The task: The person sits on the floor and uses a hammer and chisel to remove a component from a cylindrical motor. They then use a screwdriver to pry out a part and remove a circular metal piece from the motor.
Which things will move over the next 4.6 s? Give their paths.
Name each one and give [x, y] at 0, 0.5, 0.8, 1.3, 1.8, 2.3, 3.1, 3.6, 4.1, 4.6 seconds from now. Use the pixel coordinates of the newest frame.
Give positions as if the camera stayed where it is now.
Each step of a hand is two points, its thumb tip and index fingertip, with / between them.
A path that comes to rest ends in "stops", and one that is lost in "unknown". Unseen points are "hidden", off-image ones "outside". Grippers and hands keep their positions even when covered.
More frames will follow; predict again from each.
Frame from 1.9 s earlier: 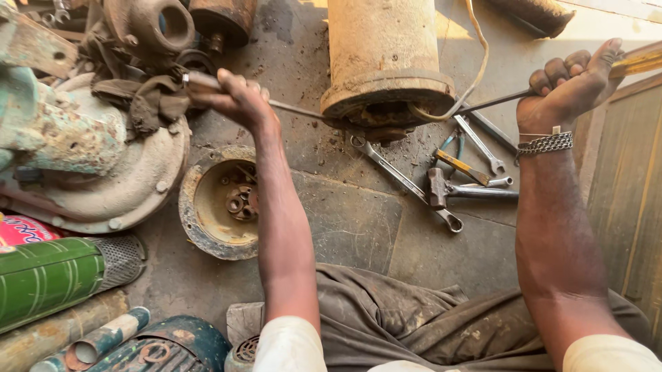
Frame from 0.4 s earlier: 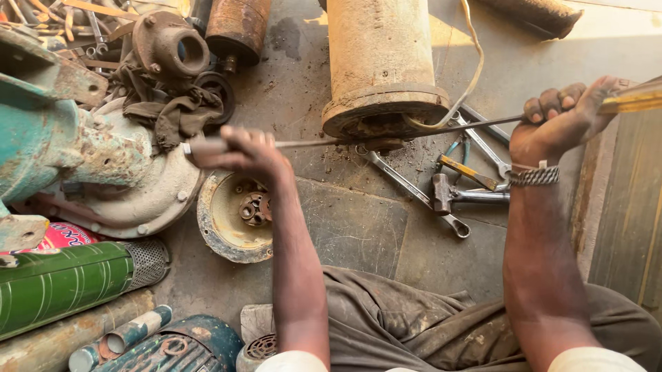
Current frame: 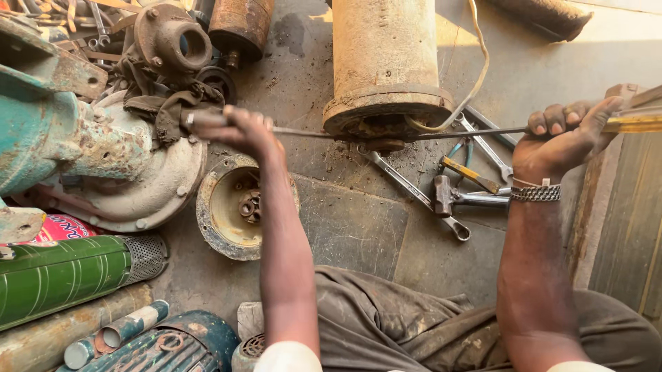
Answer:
brown-handled screwdriver: [264, 129] [276, 155] [266, 125] [274, 157] [270, 131] [272, 142] [309, 190] [286, 149] [303, 142] [293, 157]
long yellow-handled screwdriver: [543, 128] [531, 120] [533, 140] [530, 164] [547, 85] [537, 125] [552, 111] [560, 117] [545, 156] [545, 152]
left hand: [232, 107]/[191, 115] [237, 147]/[201, 162] [231, 108]/[192, 118] [233, 152]/[200, 163] [241, 116]/[196, 125] [234, 128]/[187, 149] [283, 192]/[253, 203] [254, 127]/[235, 129] [297, 117]/[273, 109] [278, 131]/[270, 139]
right hand: [617, 112]/[598, 108] [619, 92]/[579, 109] [621, 123]/[600, 123] [616, 154]/[576, 162] [606, 43]/[589, 52] [624, 99]/[597, 98] [618, 77]/[599, 85] [618, 87]/[602, 92] [620, 141]/[583, 149] [620, 137]/[584, 144]

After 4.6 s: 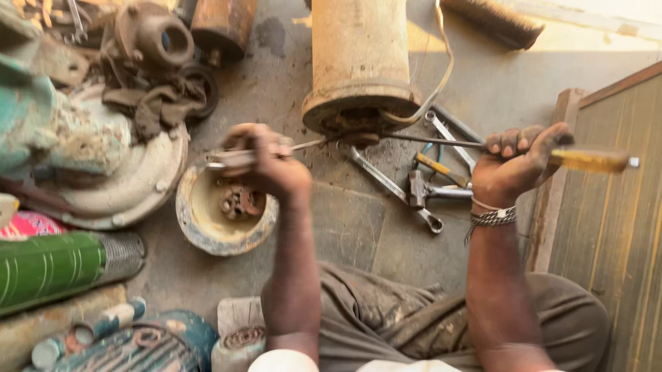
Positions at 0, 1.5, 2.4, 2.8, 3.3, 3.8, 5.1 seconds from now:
brown-handled screwdriver: [274, 152] [253, 108] [262, 117] [270, 134] [329, 180] [247, 153] [251, 155]
long yellow-handled screwdriver: [507, 150] [522, 119] [502, 168] [511, 140] [521, 140] [527, 149] [513, 99]
left hand: [259, 126]/[251, 134] [235, 75]/[226, 76] [248, 92]/[235, 92] [254, 104]/[245, 107] [317, 160]/[308, 162] [215, 132]/[208, 138] [216, 135]/[212, 138]
right hand: [568, 134]/[539, 142] [604, 99]/[570, 94] [577, 171]/[559, 151] [566, 131]/[550, 119] [563, 121]/[541, 122] [634, 143]/[612, 131] [590, 58]/[562, 64]

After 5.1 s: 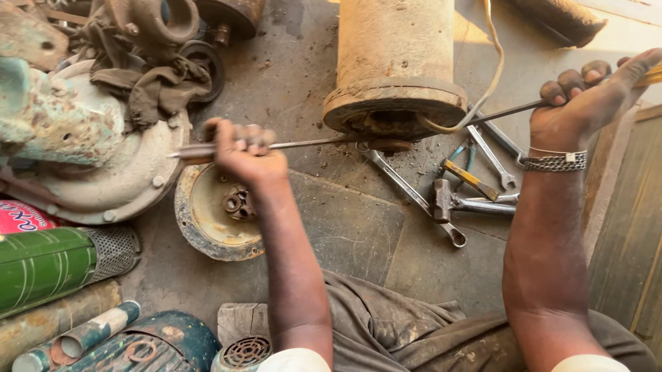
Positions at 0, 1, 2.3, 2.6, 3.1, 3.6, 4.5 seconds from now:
brown-handled screwdriver: [261, 147] [284, 146] [283, 178] [282, 160] [276, 137] [274, 140] [274, 145]
long yellow-handled screwdriver: [559, 100] [564, 132] [567, 140] [553, 211] [577, 83] [567, 106] [461, 143]
left hand: [222, 122]/[218, 126] [250, 126]/[249, 135] [261, 166]/[257, 180] [253, 145]/[252, 163] [249, 112]/[245, 115] [246, 120]/[244, 124] [228, 123]/[226, 111]
right hand: outside/[624, 64] outside/[626, 116] outside/[626, 127] [626, 229]/[602, 205] outside/[644, 43] outside/[619, 72] [461, 153]/[451, 137]

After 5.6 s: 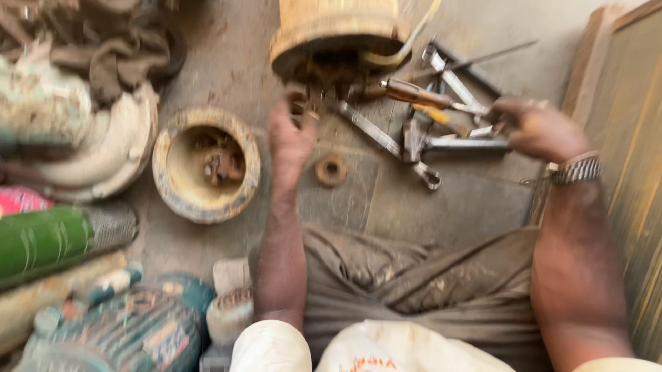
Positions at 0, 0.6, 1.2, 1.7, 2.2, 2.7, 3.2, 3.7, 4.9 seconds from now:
brown-handled screwdriver: [455, 105] [438, 113] [399, 112] stops
small rusty disc with centre hole: [331, 170] [347, 139] [391, 138] [393, 136] [333, 144] [195, 162] stops
left hand: [313, 113]/[301, 98] [345, 134]/[342, 116] [356, 137]/[383, 128] [363, 141]/[381, 129] [311, 149]/[322, 141] [304, 135]/[307, 124] [328, 111]/[329, 96] [325, 107]/[330, 99] [331, 105]/[329, 102]
right hand: [500, 126]/[495, 119] [418, 123]/[420, 92] [412, 136]/[406, 118] [416, 132]/[410, 121] [411, 136]/[398, 125] [412, 135]/[402, 124] [419, 138]/[407, 123] stops

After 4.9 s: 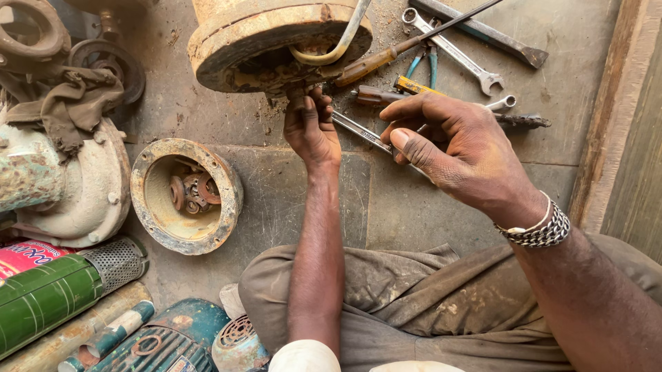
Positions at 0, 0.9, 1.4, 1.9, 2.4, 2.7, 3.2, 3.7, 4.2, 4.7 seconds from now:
round motor end cover plate: [281, 52] [281, 52] [281, 52] [281, 52] [281, 52] [281, 52] [281, 44] [290, 49] [300, 47] [312, 44]
cream power cable: [346, 37] [346, 37] [346, 37] [340, 27] outside outside outside outside outside outside
left hand: [308, 100]/[306, 95] [309, 99]/[308, 97] [325, 91]/[338, 91] outside outside [396, 129]/[404, 91] [244, 73]/[228, 51] [257, 78]/[243, 65] [246, 83]/[261, 69] [251, 79]/[270, 73]
right hand: [394, 137]/[384, 116] [391, 140]/[385, 117] [392, 135]/[387, 111] [499, 37]/outside [483, 27]/outside [448, 75]/[443, 54] [460, 109]/[466, 81] [464, 124]/[449, 87] [376, 86]/outside [471, 14]/[445, 2]

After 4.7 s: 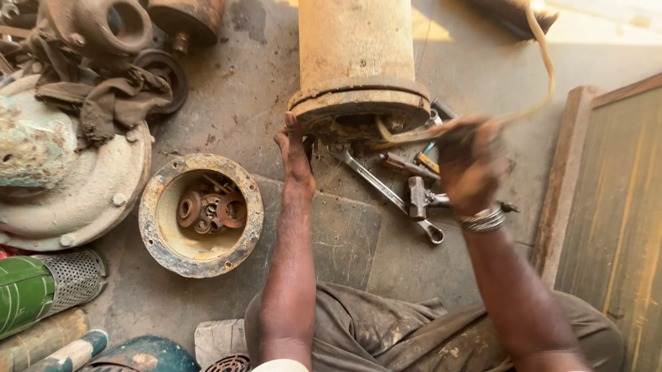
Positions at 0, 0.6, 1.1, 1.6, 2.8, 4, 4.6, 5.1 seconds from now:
round motor end cover plate: [360, 116] [359, 104] [359, 104] [359, 104] [361, 165] [358, 203] [345, 192] [346, 196]
cream power cable: [507, 118] [427, 298] [347, 262] [304, 281] [304, 281] [304, 281] [314, 250] [332, 264]
left hand: [293, 127]/[293, 126] [387, 127]/[364, 116] [288, 163]/[293, 153] [304, 104]/[266, 87] [293, 155]/[278, 127] [299, 194]/[290, 179] [320, 228]/[324, 232] [343, 210]/[333, 206]
right hand: [490, 128]/[475, 117] [363, 207]/[353, 190] [405, 272]/[392, 228] [413, 110]/[422, 81] [403, 183]/[423, 152] [374, 202]/[393, 186] [358, 188]/[379, 178] [356, 191]/[383, 186]

